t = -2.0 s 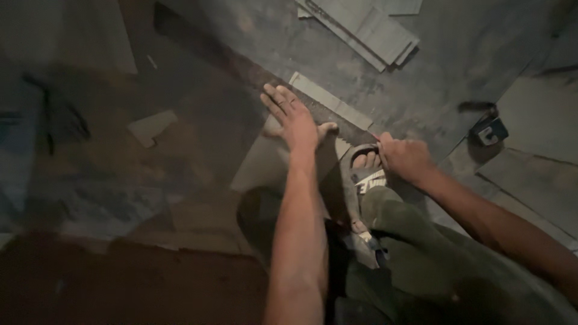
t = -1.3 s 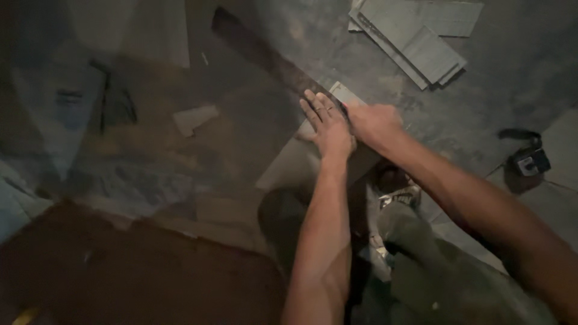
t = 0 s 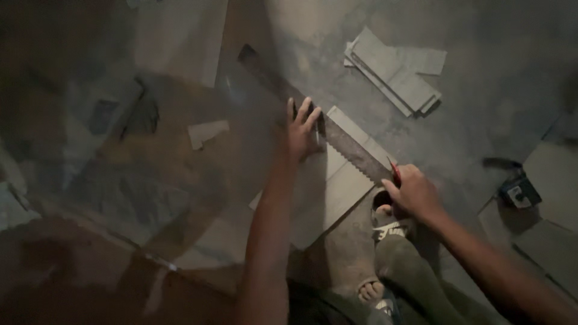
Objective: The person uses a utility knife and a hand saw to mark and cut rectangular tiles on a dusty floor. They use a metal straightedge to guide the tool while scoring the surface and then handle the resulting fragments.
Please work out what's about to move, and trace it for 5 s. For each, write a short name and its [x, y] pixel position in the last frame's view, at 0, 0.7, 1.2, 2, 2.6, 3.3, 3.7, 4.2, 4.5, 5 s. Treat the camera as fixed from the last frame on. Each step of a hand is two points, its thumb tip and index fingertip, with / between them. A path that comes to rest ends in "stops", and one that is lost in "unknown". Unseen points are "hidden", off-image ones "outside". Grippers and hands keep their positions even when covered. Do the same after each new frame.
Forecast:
red utility knife: [395, 171] [394, 178] [397, 183] [397, 182] [399, 181] [400, 183] [401, 184] [405, 185] stops
right hand: [385, 182]/[397, 179] [380, 183]/[390, 182] [385, 186]/[391, 183] [387, 184]/[392, 182] [388, 183]/[394, 183] [392, 184]/[394, 182] [392, 185]/[393, 181] [394, 188]/[396, 183] stops

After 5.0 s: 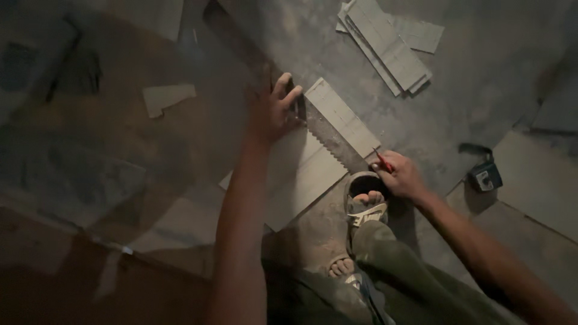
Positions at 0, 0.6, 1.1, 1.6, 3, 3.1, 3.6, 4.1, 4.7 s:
red utility knife: [384, 163] [384, 164] [392, 156] [324, 110] [363, 156] [365, 155] [358, 154] [360, 153] [358, 158]
left hand: [304, 122]/[297, 91] [304, 125]/[301, 86] [344, 144]/[301, 102] [324, 138]/[304, 102] [345, 146]/[302, 105] stops
right hand: [375, 167]/[375, 164] [376, 165]/[380, 163] [380, 155]/[384, 153] [324, 115]/[327, 112] [362, 158]/[358, 149] [362, 158]/[360, 150] [360, 159]/[359, 151] [357, 157]/[357, 149] [365, 164]/[364, 156]

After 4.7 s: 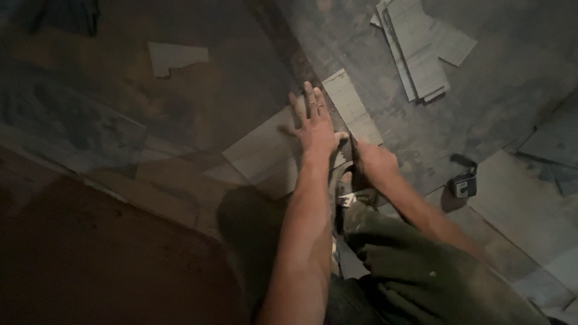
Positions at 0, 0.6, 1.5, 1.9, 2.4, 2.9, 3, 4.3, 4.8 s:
red utility knife: [356, 144] [385, 141] [372, 94] [365, 93] [364, 91] [368, 79] [379, 80] [486, 58] [439, 67]
narrow pale tile strip: hidden [353, 109] [355, 106] [355, 107] [355, 105] [361, 99] [368, 97] [474, 38] [415, 40]
left hand: [349, 137]/[315, 88] [349, 137]/[314, 87] [350, 136]/[315, 84] [350, 135]/[315, 82] [351, 135]/[317, 84] [347, 133]/[315, 82] [348, 133]/[316, 83] [348, 129]/[314, 80] [350, 127]/[313, 74]
right hand: [361, 152]/[361, 144] [380, 144]/[383, 134] [359, 114]/[370, 107] [349, 111]/[356, 99] [348, 109]/[361, 101] [356, 100]/[373, 90] [364, 99]/[382, 87] [444, 66]/[476, 51] [412, 77]/[438, 60]

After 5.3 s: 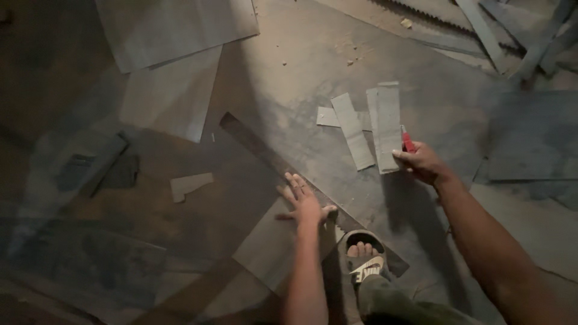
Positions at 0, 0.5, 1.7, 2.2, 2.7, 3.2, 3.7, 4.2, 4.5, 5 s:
long rusty saw blade: [309, 190] [309, 190] [309, 190] [297, 185] [294, 184] [296, 175] [298, 175] [295, 177] stops
red utility knife: [408, 144] [423, 140] [437, 155] [348, 218] [354, 222] [365, 220] [372, 239] [375, 241] [377, 242] [380, 244]
large pale rectangular tile: [287, 248] [287, 248] [287, 248] [287, 248] [290, 231] [295, 224] stops
narrow pale tile strip: [389, 126] [416, 117] stops
stack of pale tile strips: [384, 131] [411, 123] [413, 143] stops
left hand: [337, 209]/[293, 176] [338, 210]/[293, 176] [336, 209]/[291, 174] [316, 244]/[278, 209] [323, 238]/[278, 205] [329, 226]/[285, 193] [300, 200]/[298, 160] [299, 203]/[293, 163] stops
right hand: [391, 151]/[392, 153] [405, 144]/[409, 149] [416, 148]/[422, 158] [344, 231]/[357, 223] [344, 232]/[355, 226] [357, 234]/[363, 217] [378, 249]/[369, 233] stops

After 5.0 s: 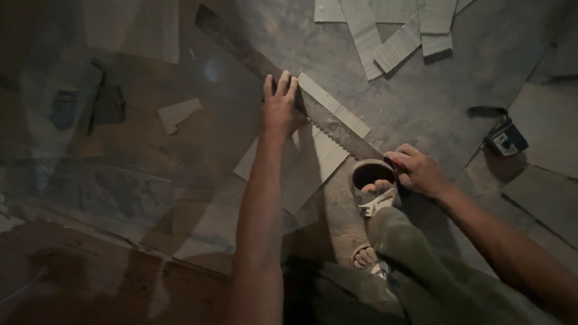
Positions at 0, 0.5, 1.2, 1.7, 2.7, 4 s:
red utility knife: [396, 163] [401, 154] [403, 153] [404, 152] [313, 100] [364, 140]
left hand: [306, 122]/[294, 77] [306, 125]/[295, 81] [308, 128]/[294, 79] [299, 119]/[295, 79] [321, 134]/[293, 95] [343, 132]/[293, 89]
right hand: [396, 168]/[387, 154] [391, 160]/[397, 151] [389, 163]/[400, 152] [391, 162]/[401, 153] [314, 102]/[321, 101] [363, 146]/[366, 140]

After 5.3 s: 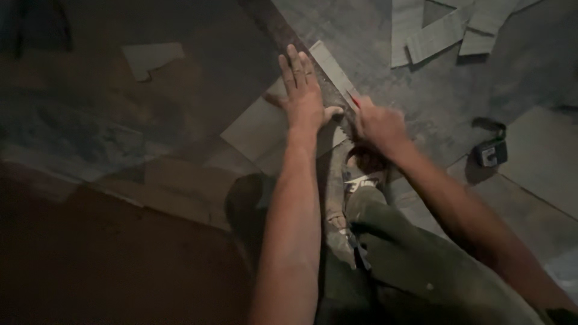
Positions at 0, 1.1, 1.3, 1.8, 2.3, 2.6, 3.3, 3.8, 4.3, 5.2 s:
long rusty saw blade: [304, 61] [304, 61] [304, 61] [304, 61] [304, 61] [304, 61] [301, 76] [302, 79] [304, 69] [305, 76]
red utility knife: [355, 101] [363, 115] [327, 76] [329, 78] [373, 136] [384, 134] [372, 134] [372, 136] [389, 119] [383, 125]
large pale rectangular tile: [294, 119] [294, 119] [294, 119] [294, 119] [294, 119] [294, 119] [294, 119] [294, 119] [310, 105] [316, 105]
left hand: [341, 114]/[300, 55] [341, 116]/[298, 55] [330, 112]/[300, 54] [327, 98]/[302, 46] [339, 112]/[302, 48] [338, 112]/[298, 50] [309, 104]/[304, 54] [302, 105]/[298, 52] [319, 132]/[283, 78] [302, 88]/[291, 46]
right hand: [355, 108]/[357, 101] [362, 122]/[367, 118] [331, 82]/[339, 79] [338, 90]/[339, 85] [376, 149]/[384, 147] [378, 137]/[381, 130] [363, 141]/[371, 139] [362, 139]/[370, 138] [372, 134]/[386, 117] [382, 143]/[388, 117]

